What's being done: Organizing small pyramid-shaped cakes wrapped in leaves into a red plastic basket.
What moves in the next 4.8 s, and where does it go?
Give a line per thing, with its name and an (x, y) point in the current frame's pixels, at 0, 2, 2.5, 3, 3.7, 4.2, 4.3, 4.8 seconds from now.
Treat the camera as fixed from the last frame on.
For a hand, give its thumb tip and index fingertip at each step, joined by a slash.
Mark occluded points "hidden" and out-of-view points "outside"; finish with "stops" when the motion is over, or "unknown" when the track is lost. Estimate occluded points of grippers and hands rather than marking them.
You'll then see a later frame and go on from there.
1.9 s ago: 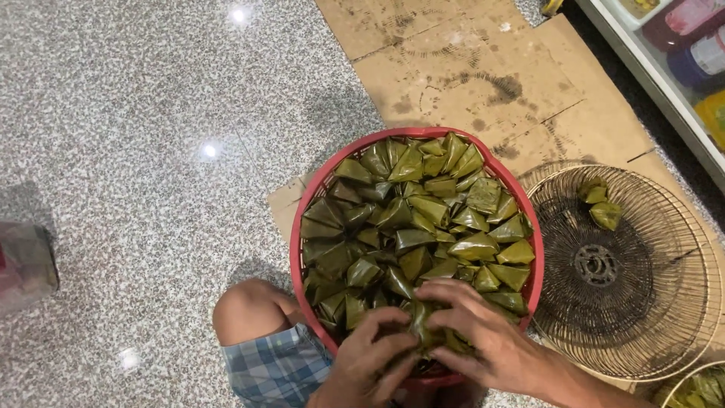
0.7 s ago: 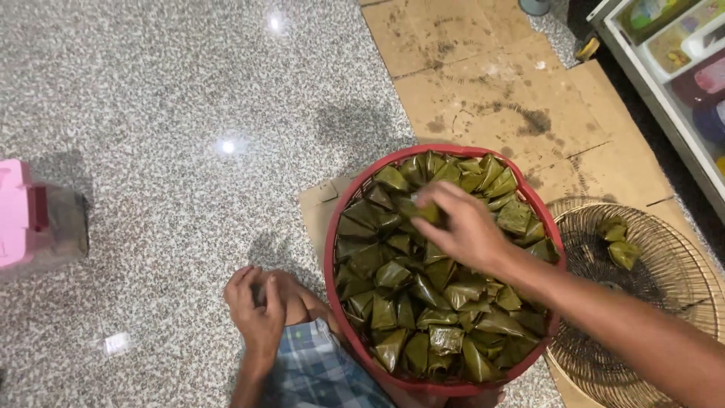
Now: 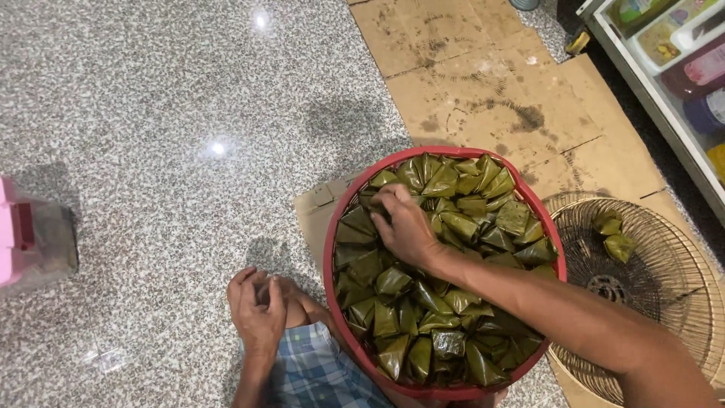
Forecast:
leaf-wrapped pyramid cake: (618, 247) (639, 252) (583, 281) (475, 332) (472, 342) (470, 343) (467, 343) (402, 221)
right hand: (377, 218)/(374, 202) (627, 249)/(640, 245) (593, 304)/(587, 250) (479, 357)/(473, 301) (466, 360)/(462, 326) (472, 353)/(457, 332) (470, 352)/(456, 333) (487, 324)/(475, 299)

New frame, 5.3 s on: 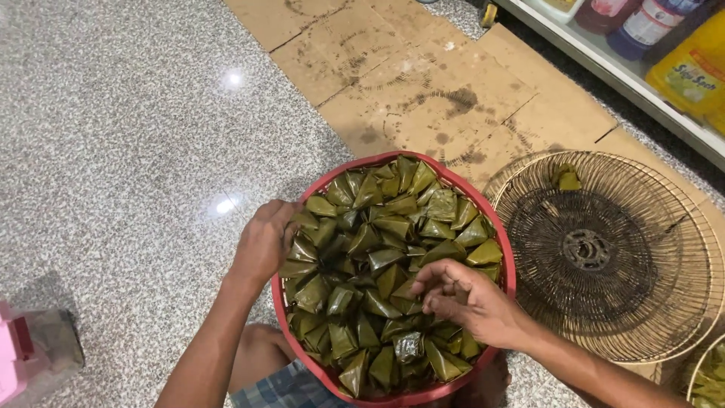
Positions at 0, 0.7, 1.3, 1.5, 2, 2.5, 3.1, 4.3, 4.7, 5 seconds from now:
leaf-wrapped pyramid cake: (566, 178) (566, 178) (566, 178) (566, 178) (557, 178) (579, 164) (401, 294) (394, 365) (406, 365) (405, 352)
left hand: (294, 221)/(301, 208) (289, 221)/(294, 221) (287, 241)/(299, 224) (276, 250)/(290, 218) (275, 228)/(270, 193) (317, 267)/(310, 241) (391, 312)/(386, 280) (397, 376)/(392, 357) (394, 378)/(396, 362) (403, 377)/(400, 354)
right hand: (429, 306)/(419, 284) (428, 308)/(419, 292) (505, 206)/(501, 200) (568, 184)/(570, 184) (551, 196)/(575, 169) (562, 173)/(583, 150) (407, 332)/(404, 266) (411, 383)/(391, 351) (408, 375)/(395, 359) (406, 361)/(400, 353)

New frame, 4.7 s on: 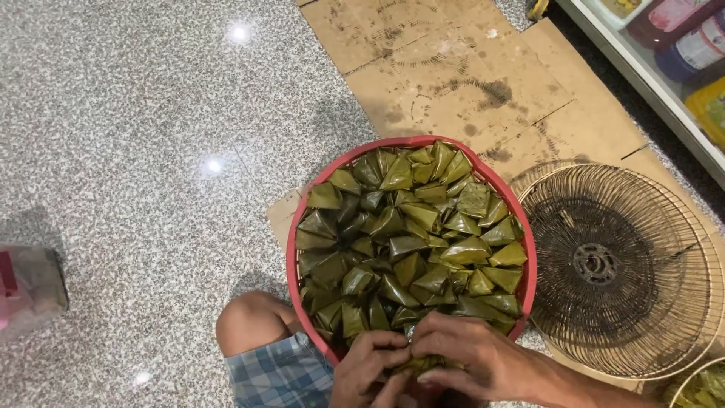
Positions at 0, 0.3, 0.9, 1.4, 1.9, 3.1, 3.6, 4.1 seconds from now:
leaf-wrapped pyramid cake: (419, 365) (418, 352) (412, 357) (359, 242) (339, 230) hidden hidden hidden
round wire fan guard: (605, 267) (605, 267) (605, 267) (605, 267) (605, 267) (605, 267) (589, 250) (601, 266)
left hand: (404, 376)/(408, 360) (414, 377)/(414, 353) (403, 385)/(394, 373) (246, 270)/(216, 263) (246, 268)/(225, 263) (264, 277)/(260, 248) unknown
right hand: (425, 378)/(412, 359) (422, 363)/(416, 353) (428, 366)/(422, 361) (373, 250)/(363, 243) (348, 242)/(346, 236) (543, 194)/(549, 188) (607, 351)/(603, 363) (585, 343)/(545, 330)

